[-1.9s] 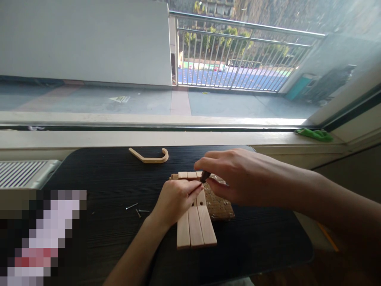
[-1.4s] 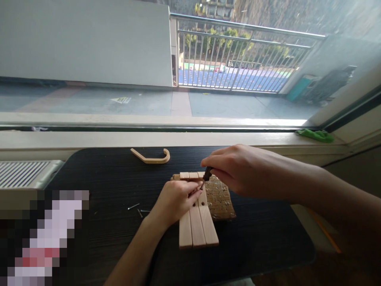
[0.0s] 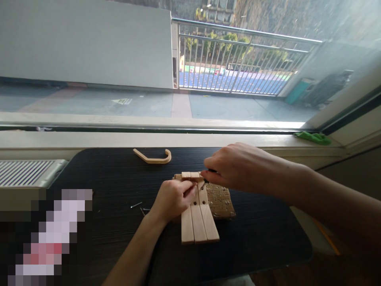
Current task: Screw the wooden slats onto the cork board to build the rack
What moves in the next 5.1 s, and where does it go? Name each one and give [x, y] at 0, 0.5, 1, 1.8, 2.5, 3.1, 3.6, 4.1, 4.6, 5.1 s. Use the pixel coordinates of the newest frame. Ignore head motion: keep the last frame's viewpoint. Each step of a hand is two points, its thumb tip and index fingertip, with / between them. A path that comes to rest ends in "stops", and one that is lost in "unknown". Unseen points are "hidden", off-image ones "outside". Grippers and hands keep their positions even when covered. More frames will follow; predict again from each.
left hand: [195, 188]/[194, 192] [175, 176]/[180, 179] [180, 159]/[186, 169] [179, 165]/[184, 175] [181, 166]/[185, 176] [196, 181]/[191, 177] stops
right hand: [204, 172]/[219, 177] [211, 172]/[217, 179] [201, 179]/[205, 182] [203, 172]/[196, 176] [215, 173]/[195, 166] [215, 173]/[197, 167] [216, 172]/[200, 170] [212, 170]/[199, 173] [208, 171]/[193, 166] [206, 170]/[192, 163]

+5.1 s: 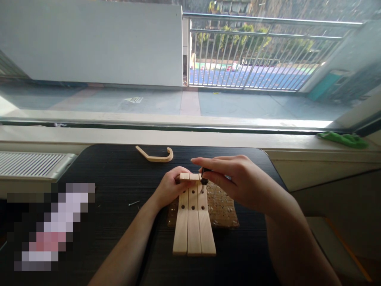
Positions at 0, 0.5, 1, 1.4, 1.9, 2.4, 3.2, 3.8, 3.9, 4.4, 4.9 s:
small black-handled screwdriver: [204, 177] [204, 177] [204, 175] [204, 176] [206, 177] [210, 179] [212, 176] [208, 178] stops
right hand: [203, 173]/[189, 163] [200, 173]/[190, 168] [199, 176]/[189, 166] [208, 174]/[190, 163] [210, 177]/[200, 173] [216, 179]/[205, 175] [210, 181]/[211, 175] [212, 178]/[197, 176] [214, 177]/[197, 176] [213, 177]/[197, 173] [212, 177]/[200, 176]

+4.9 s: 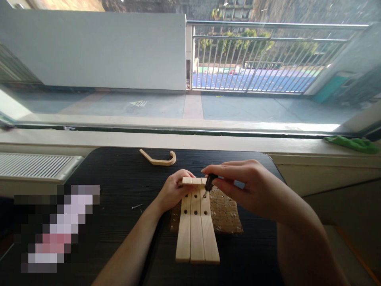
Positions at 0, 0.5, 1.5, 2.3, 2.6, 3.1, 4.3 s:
left hand: [198, 184]/[191, 185] [198, 184]/[191, 185] [197, 184]/[195, 183] [205, 185]/[206, 183] [205, 185]/[205, 184] stops
right hand: [215, 182]/[202, 181] [213, 182]/[205, 181] [213, 180]/[209, 181] [214, 179]/[209, 178] [213, 180]/[209, 180] [214, 180]/[201, 172] [219, 180]/[207, 180]

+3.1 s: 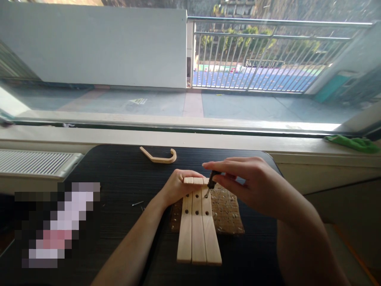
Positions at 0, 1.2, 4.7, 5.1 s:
right hand: [215, 178]/[203, 170] [220, 178]/[208, 177] [219, 180]/[211, 177] [219, 181]/[213, 178]

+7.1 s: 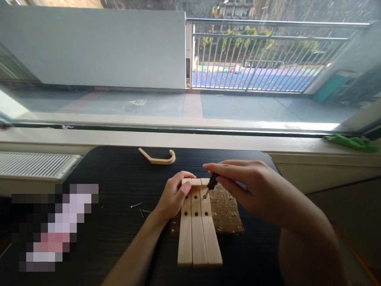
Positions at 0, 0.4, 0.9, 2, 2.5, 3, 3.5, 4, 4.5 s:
left hand: [189, 180]/[195, 180] [188, 179]/[196, 180] [192, 181]/[192, 181] [193, 184]/[186, 188] [193, 183]/[188, 185] [197, 186]/[188, 186] [196, 187]/[187, 185] [194, 186]/[193, 182] [195, 184]/[193, 182]
right hand: [219, 176]/[202, 171] [219, 178]/[203, 175] [220, 177]/[204, 174] [214, 184]/[206, 181] [208, 184]/[208, 181] [206, 182]/[211, 181] [219, 183]/[205, 177] [221, 184]/[209, 186] [220, 183]/[210, 185]

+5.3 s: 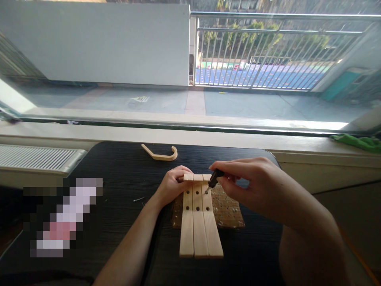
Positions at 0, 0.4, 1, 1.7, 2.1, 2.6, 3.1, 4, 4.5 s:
left hand: [196, 181]/[195, 182] [196, 180]/[195, 179] [199, 181]/[197, 174] [201, 185]/[197, 177] [200, 180]/[197, 179] [201, 181]/[197, 179] [203, 182]/[197, 178] [205, 183]/[201, 173] [204, 182]/[207, 176]
right hand: [222, 179]/[212, 178] [221, 179]/[211, 178] [220, 178]/[212, 176] [219, 179]/[212, 176] [221, 177]/[216, 177] [218, 176]/[216, 177] [216, 172]/[208, 166] [225, 170]/[208, 164] [225, 172]/[208, 168]

